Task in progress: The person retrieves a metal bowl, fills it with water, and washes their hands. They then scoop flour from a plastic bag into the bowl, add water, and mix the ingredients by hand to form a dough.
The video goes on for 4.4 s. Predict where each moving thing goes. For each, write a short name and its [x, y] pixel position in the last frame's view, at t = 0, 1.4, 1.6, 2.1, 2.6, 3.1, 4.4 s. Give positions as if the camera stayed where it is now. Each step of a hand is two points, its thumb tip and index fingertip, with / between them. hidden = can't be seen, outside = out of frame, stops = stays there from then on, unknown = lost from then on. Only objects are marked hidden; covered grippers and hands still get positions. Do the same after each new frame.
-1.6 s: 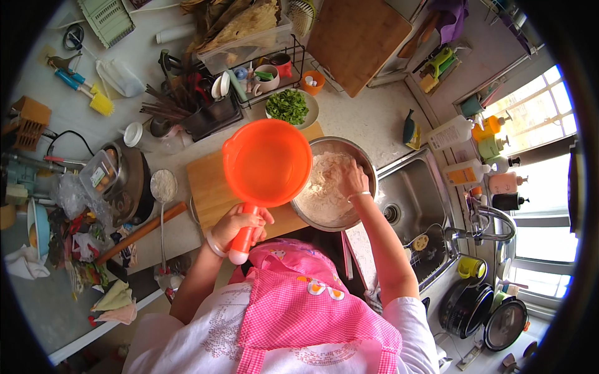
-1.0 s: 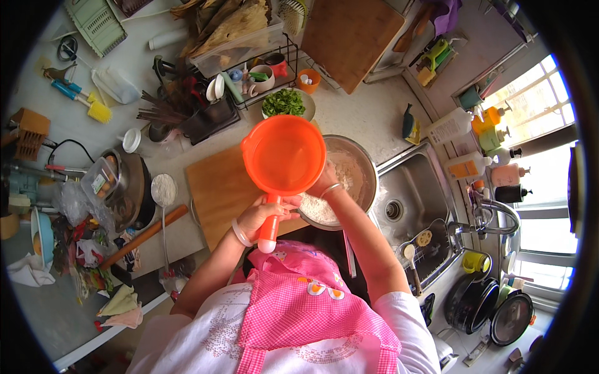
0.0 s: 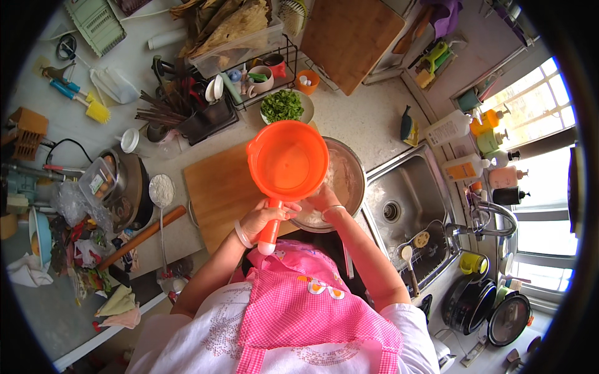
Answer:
orange plastic water scoop: [288, 163] [277, 162] [279, 161] [331, 146] [389, 141] [369, 141] [369, 142]
metal mixing bowl: [320, 184] [312, 183] [311, 183] [310, 183] [311, 178] [308, 180] [306, 182]
shaggy flour dough: [323, 184] [310, 187] [310, 187] [316, 193] [305, 177] [304, 179] [314, 183]
left hand: [278, 212]/[288, 205] [249, 210]/[260, 204] [250, 209]/[260, 204] [312, 192]/[319, 198] [400, 174]/[400, 175] [387, 163]/[381, 170] [272, 165]/[269, 162]
right hand: [302, 196]/[311, 181] [327, 199]/[326, 194] [327, 199]/[326, 194] [310, 217]/[309, 209] [294, 217]/[292, 200] [305, 218]/[300, 202] [328, 188]/[329, 180]

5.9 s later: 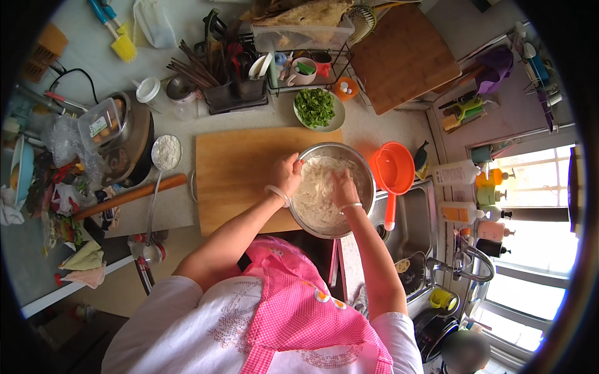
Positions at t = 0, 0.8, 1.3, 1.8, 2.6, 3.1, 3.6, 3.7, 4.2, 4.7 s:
right hand: [330, 189]/[329, 176] [329, 206]/[327, 194] [303, 187]/[310, 171] [308, 188]/[311, 172] [320, 207]/[319, 199] [307, 199]/[302, 197] [319, 203]/[338, 186] [318, 191]/[335, 177] [309, 223]/[299, 209] [306, 187]/[301, 176]

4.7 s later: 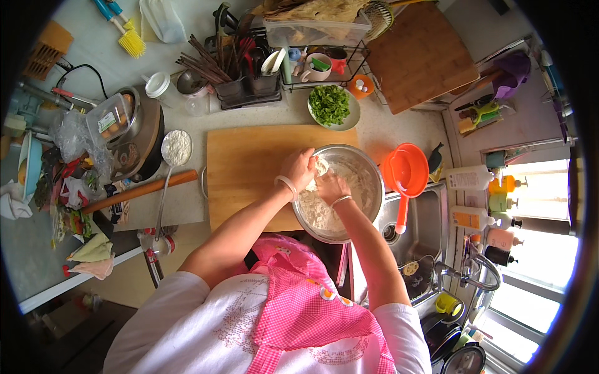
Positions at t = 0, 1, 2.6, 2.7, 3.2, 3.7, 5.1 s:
shaggy flour dough: [330, 195] [330, 193] [330, 189] [332, 192] [331, 188] [338, 185] [332, 189]
right hand: [319, 186]/[315, 174] [323, 215]/[314, 207] [330, 207]/[314, 201] [327, 195]/[311, 187] [338, 193]/[340, 195] [312, 202]/[307, 187] [340, 190]/[340, 179]

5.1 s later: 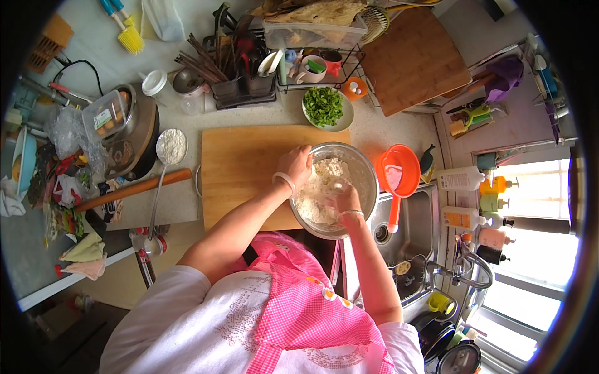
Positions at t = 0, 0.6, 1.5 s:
right hand: [332, 190]/[332, 179] [302, 209]/[296, 195] [325, 191]/[327, 193]

